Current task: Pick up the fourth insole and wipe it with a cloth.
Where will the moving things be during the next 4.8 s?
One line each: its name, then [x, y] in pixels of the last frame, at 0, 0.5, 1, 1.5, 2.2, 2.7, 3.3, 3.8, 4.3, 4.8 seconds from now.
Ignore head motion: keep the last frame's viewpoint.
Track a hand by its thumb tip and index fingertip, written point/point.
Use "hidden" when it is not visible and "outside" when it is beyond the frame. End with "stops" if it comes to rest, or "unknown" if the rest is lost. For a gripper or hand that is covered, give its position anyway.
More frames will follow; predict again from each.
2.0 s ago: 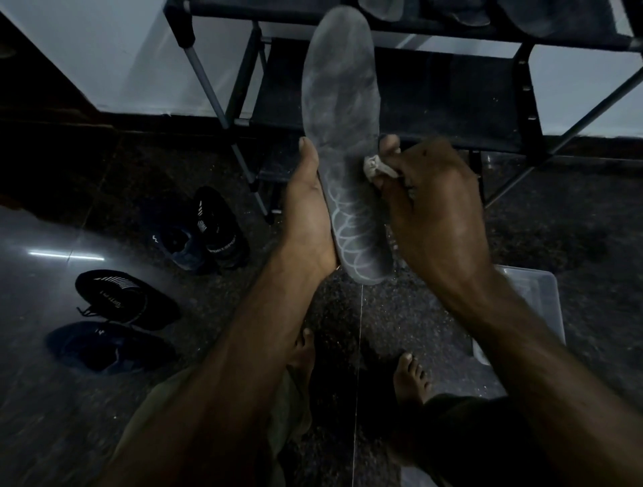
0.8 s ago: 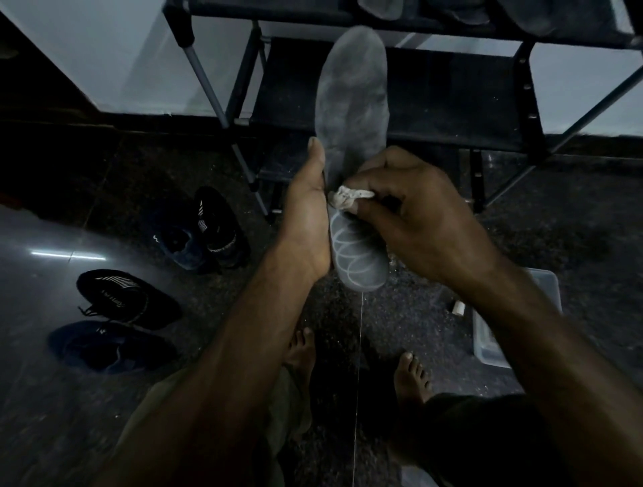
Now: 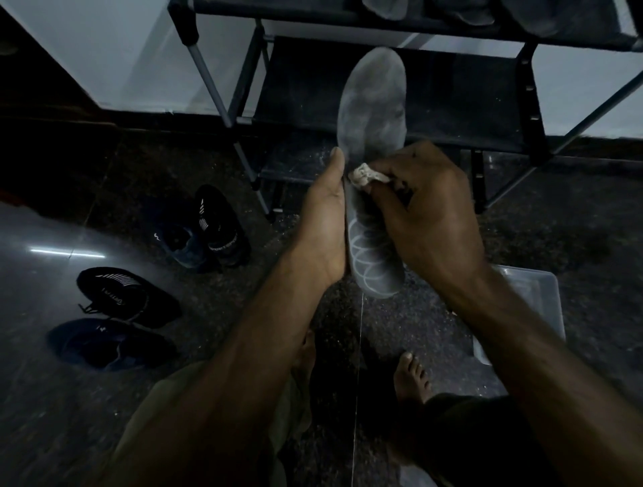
grey insole: [373, 168] [372, 173] [372, 174] [372, 171] [345, 138] [336, 135] [340, 141] [340, 143] stops
crumpled white cloth: [366, 176] [364, 180] [366, 178] [366, 180] [396, 160] [356, 186] [381, 171] [370, 181] [363, 193] [351, 207]
left hand: [342, 154]/[391, 165] [343, 156]/[391, 168] [339, 157]/[387, 166] [339, 155]/[390, 164] [313, 135]/[382, 142] [300, 136]/[385, 148] [308, 136]/[391, 151] [308, 137]/[390, 152] [307, 141]/[389, 155] [307, 141]/[380, 157]
right hand: [367, 179]/[363, 168] [365, 180]/[360, 174] [367, 179]/[362, 173] [364, 181]/[358, 173] [387, 159]/[384, 155] [353, 185]/[361, 200] [376, 169]/[378, 179] [365, 179]/[369, 187] [359, 186]/[363, 205] [346, 207]/[349, 220]

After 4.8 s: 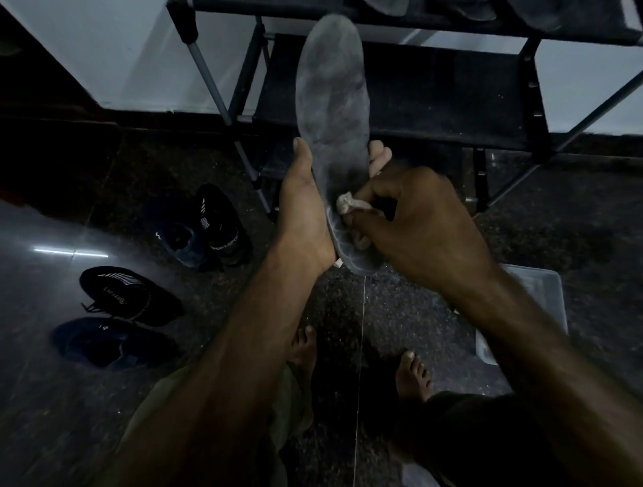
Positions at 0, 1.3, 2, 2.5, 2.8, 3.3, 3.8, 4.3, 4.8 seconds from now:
grey insole: [339, 144] [342, 148] [348, 149] [346, 143] [338, 147] [333, 130] [339, 120] [330, 121] [326, 121]
crumpled white cloth: [352, 205] [342, 208] [344, 196] [344, 194] [343, 220] [377, 180] [386, 166] [363, 180] [365, 179]
left hand: [307, 139]/[381, 155] [310, 137]/[378, 153] [312, 142]/[377, 155] [313, 139]/[376, 149] [307, 137]/[377, 153] [297, 132]/[374, 133] [308, 135]/[382, 139] [298, 133]/[389, 146] [297, 132]/[379, 140]
right hand: [346, 205]/[349, 218] [344, 205]/[332, 202] [349, 193]/[340, 190] [348, 192]/[342, 186] [344, 218]/[334, 215] [369, 184]/[362, 177] [378, 169]/[374, 156] [360, 180]/[363, 179] [359, 183]/[361, 178]

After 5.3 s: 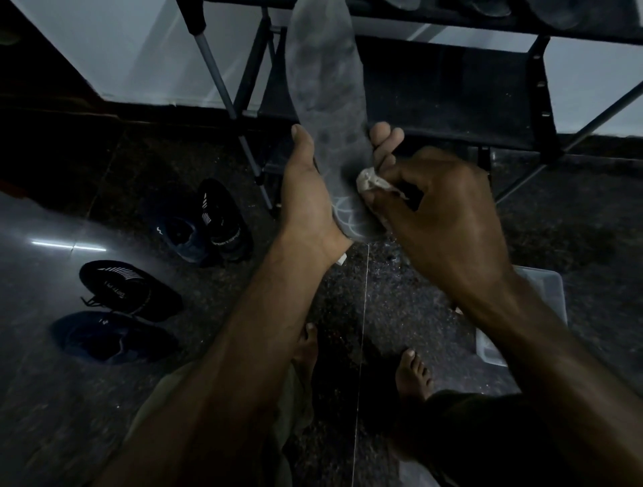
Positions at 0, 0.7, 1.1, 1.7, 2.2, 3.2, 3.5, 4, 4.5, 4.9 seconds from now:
grey insole: [333, 113] [325, 117] [326, 115] [334, 121] [337, 124] [343, 124] [347, 121] [369, 123] [346, 112] [353, 112]
crumpled white cloth: [373, 182] [354, 205] [350, 211] [350, 212] [345, 208] [351, 210] [348, 189] [387, 151] [399, 155] [387, 171]
left hand: [301, 128]/[381, 132] [292, 128]/[366, 127] [295, 129]/[371, 129] [304, 130]/[377, 128] [309, 132]/[381, 133] [318, 134]/[391, 134] [324, 136]/[405, 148] [340, 149]/[400, 154] [314, 142]/[380, 147] [314, 142]/[373, 149]
right hand: [365, 187]/[367, 188] [347, 213]/[349, 217] [345, 222]/[344, 225] [346, 219]/[339, 217] [343, 216]/[335, 210] [344, 220]/[340, 220] [343, 195]/[339, 187] [380, 149]/[378, 147] [391, 156]/[384, 155] [379, 169]/[372, 165]

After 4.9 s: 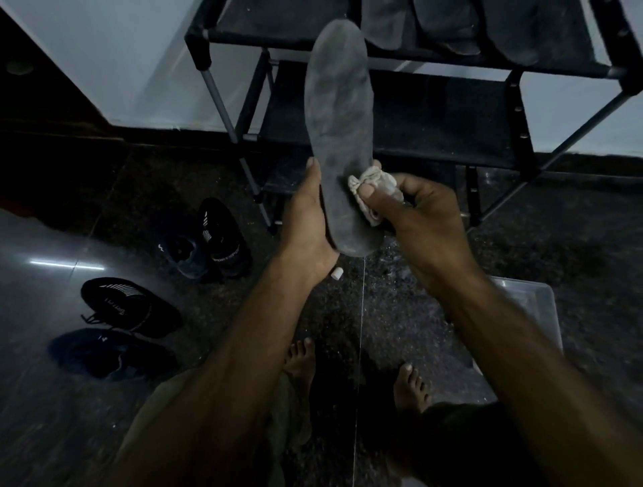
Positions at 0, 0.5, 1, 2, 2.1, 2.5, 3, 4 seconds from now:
grey insole: [343, 138] [345, 150] [291, 196] [361, 239] [370, 242] [371, 240] [382, 246] [393, 260]
crumpled white cloth: [374, 190] [376, 195] [335, 233] [371, 202] [385, 181] [372, 185] [400, 149] [428, 139]
left hand: [309, 164]/[362, 170] [325, 182]/[342, 181] [226, 147]/[299, 140] [328, 169]/[375, 184] [337, 174]/[379, 186] [340, 175]/[389, 188] [355, 178]/[399, 187] [375, 187]/[420, 198]
right hand: [367, 188]/[360, 184] [369, 192]/[364, 190] [328, 235]/[323, 230] [359, 198]/[367, 213] [374, 176]/[382, 199] [365, 189]/[367, 190] [390, 145]/[392, 157] [417, 136]/[418, 152]

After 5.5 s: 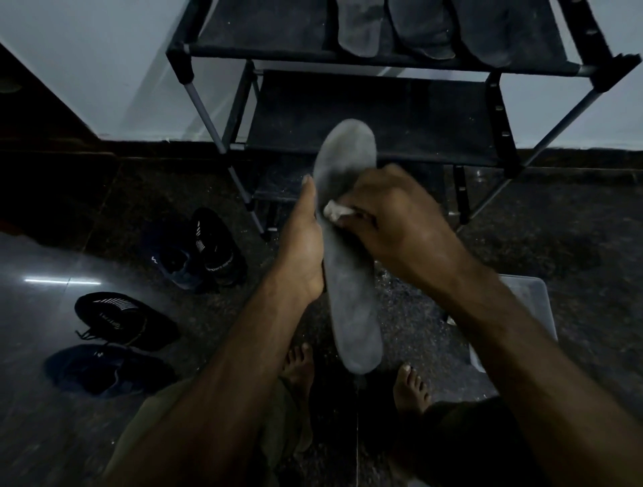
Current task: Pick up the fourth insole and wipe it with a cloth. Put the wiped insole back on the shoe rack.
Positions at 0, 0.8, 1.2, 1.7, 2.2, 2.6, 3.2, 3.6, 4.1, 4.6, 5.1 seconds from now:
grey insole: [348, 246] [332, 230] [307, 217] [302, 213] [327, 175] [307, 120] outside outside stops
crumpled white cloth: [338, 211] [332, 203] [322, 248] [343, 233] [361, 202] [344, 143] outside [325, 9] [333, 13] [337, 10] outside
left hand: [312, 177]/[351, 189] [290, 185]/[326, 188] [258, 170]/[325, 166] [248, 165]/[315, 158] [301, 192]/[323, 193] [282, 136]/[299, 133] outside outside/[277, 1] [288, 11]/[264, 8] [285, 9]/[265, 12] outside/[260, 15]
right hand: [334, 207]/[337, 212] [324, 209]/[333, 214] [318, 255]/[316, 251] [332, 238]/[324, 231] [345, 198]/[344, 198] [328, 134]/[326, 140] outside outside/[319, 9] outside/[325, 13] [322, 2]/[333, 8] outside

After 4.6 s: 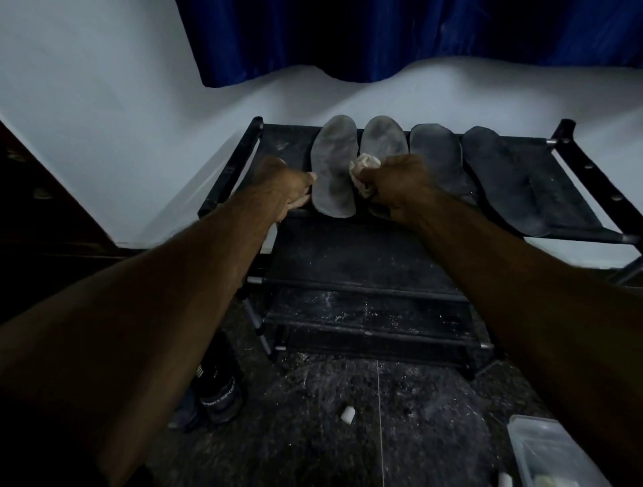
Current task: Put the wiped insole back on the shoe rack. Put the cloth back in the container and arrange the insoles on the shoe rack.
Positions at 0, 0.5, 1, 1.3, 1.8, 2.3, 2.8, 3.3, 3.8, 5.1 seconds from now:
crumpled white cloth: [365, 172] [390, 137] [558, 280] outside outside outside outside stops
left hand: [318, 173]/[297, 171] [291, 168]/[295, 183] [442, 262]/[424, 252] [594, 376]/[567, 364] [625, 461]/[607, 451] [547, 467]/[535, 458] [525, 464]/[512, 453] [440, 427]/[431, 420] [267, 416]/[264, 411] [318, 200]/[313, 221]
right hand: [353, 168]/[362, 173] [375, 136]/[375, 141] [517, 265]/[530, 280] outside outside outside outside [526, 447]/[521, 452] [380, 388]/[385, 380] [399, 200]/[404, 222]

